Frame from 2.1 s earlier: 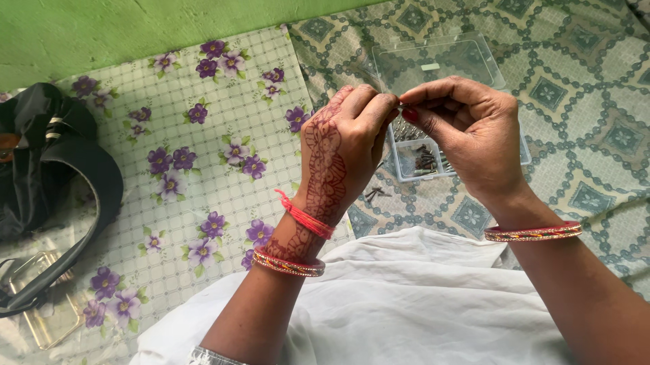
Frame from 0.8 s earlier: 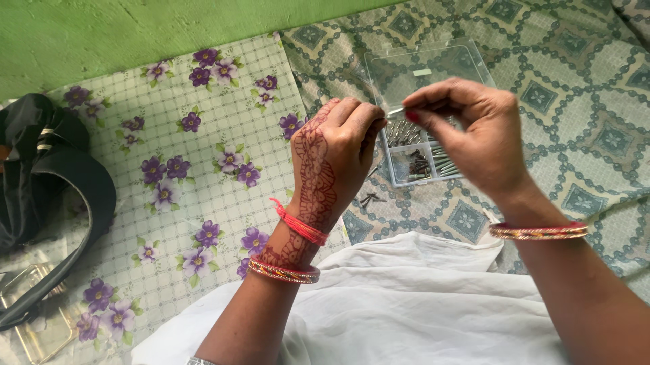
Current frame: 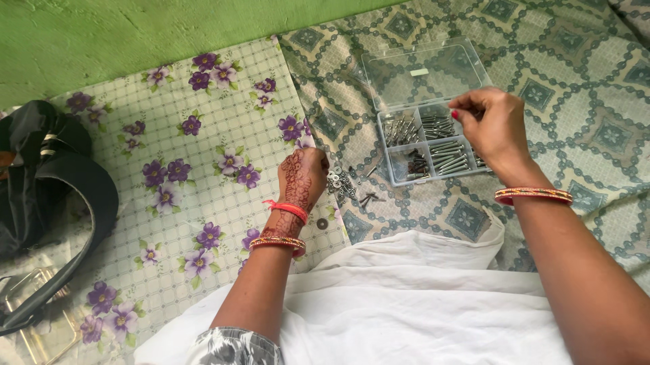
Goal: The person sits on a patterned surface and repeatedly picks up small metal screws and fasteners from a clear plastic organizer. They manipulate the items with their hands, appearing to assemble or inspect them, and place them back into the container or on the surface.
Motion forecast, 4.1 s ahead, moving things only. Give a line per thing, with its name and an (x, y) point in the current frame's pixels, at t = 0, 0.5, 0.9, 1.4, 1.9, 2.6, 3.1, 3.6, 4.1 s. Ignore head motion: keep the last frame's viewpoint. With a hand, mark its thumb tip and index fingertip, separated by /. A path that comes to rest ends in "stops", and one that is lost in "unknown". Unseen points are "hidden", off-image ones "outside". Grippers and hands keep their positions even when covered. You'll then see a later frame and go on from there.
long silver screw: (450, 109) (435, 86) (425, 91) (413, 99) (381, 120) (379, 118) (379, 120) (377, 119) (379, 124)
left hand: (322, 167)/(326, 166) (327, 174)/(329, 171) (334, 181)/(339, 179) (352, 163)/(348, 160) (376, 124)/(372, 118) stops
right hand: (455, 112)/(453, 104) (441, 85)/(440, 79) (433, 92)/(430, 86) (420, 100)/(418, 93) (390, 126)/(385, 117) (389, 125)/(386, 117) (386, 127)/(383, 116) (391, 126)/(389, 116) (386, 130)/(383, 119)

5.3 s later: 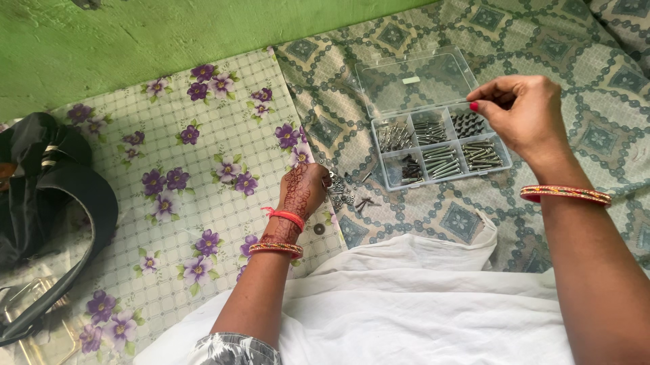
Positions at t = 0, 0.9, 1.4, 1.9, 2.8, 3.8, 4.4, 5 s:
long silver screw: (462, 101) (455, 123) (446, 106) (379, 122) (385, 117) (380, 119) stops
small metal washer: hidden hidden hidden (371, 123) (383, 116) (379, 119) stops
left hand: (319, 186)/(327, 183) (329, 190)/(331, 192) (330, 188)/(330, 190) (367, 129)/(369, 128) (373, 119)/(377, 108) (372, 124)/(370, 121) stops
right hand: (475, 101)/(473, 94) (462, 125)/(457, 115) (455, 106)/(453, 100) (391, 130)/(387, 115) (391, 122)/(388, 112) (391, 120)/(386, 112) stops

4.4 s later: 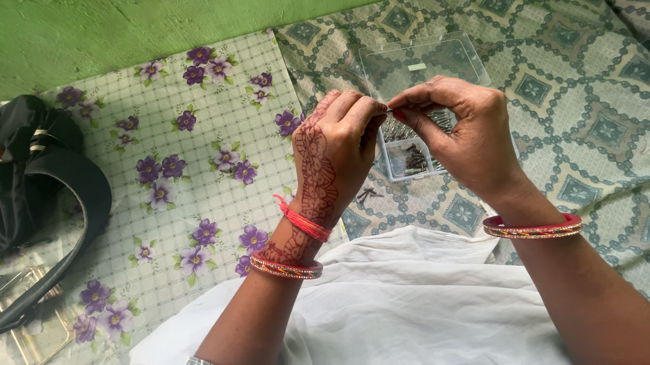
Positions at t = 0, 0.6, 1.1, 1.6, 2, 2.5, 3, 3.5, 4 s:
long silver screw: (389, 111) (390, 108) (427, 94) (460, 110) hidden hidden hidden hidden hidden
silver screw: (372, 168) (372, 168) (372, 168) (372, 168) (373, 157) (376, 138) (380, 111) (387, 105) (381, 104)
left hand: (382, 113)/(379, 111) (385, 113)/(380, 112) (341, 113)/(342, 109) (318, 168)/(329, 152) (318, 168)/(330, 151) (330, 140)/(338, 134) (375, 113)/(379, 105) (379, 110)/(380, 98) (377, 111)/(372, 105)
right hand: (400, 113)/(395, 104) (400, 110)/(393, 100) (442, 95)/(438, 91) (462, 112)/(458, 104) (380, 174)/(364, 165) (378, 173)/(370, 171) (395, 111)/(391, 105) (389, 111)/(395, 98) (390, 111)/(389, 97)

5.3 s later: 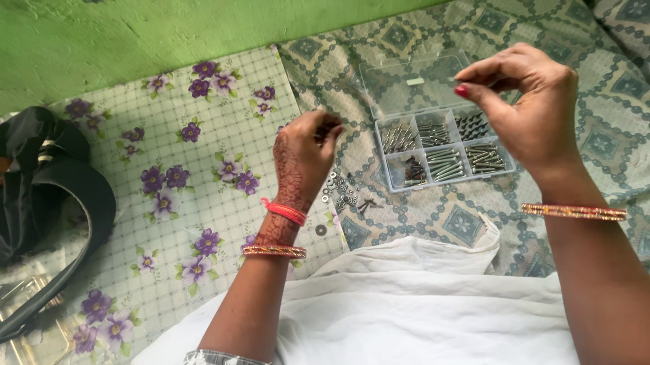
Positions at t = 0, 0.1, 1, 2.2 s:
silver screw: (453, 81) (470, 86) hidden hidden
small dark screw: hidden hidden (369, 210) (407, 101)
left hand: (340, 126)/(338, 123) (330, 134)/(328, 131) (329, 182)/(336, 178) (399, 103)/(397, 101)
right hand: (465, 87)/(465, 84) (477, 88)/(477, 84) (385, 207)/(380, 207) (422, 105)/(414, 92)

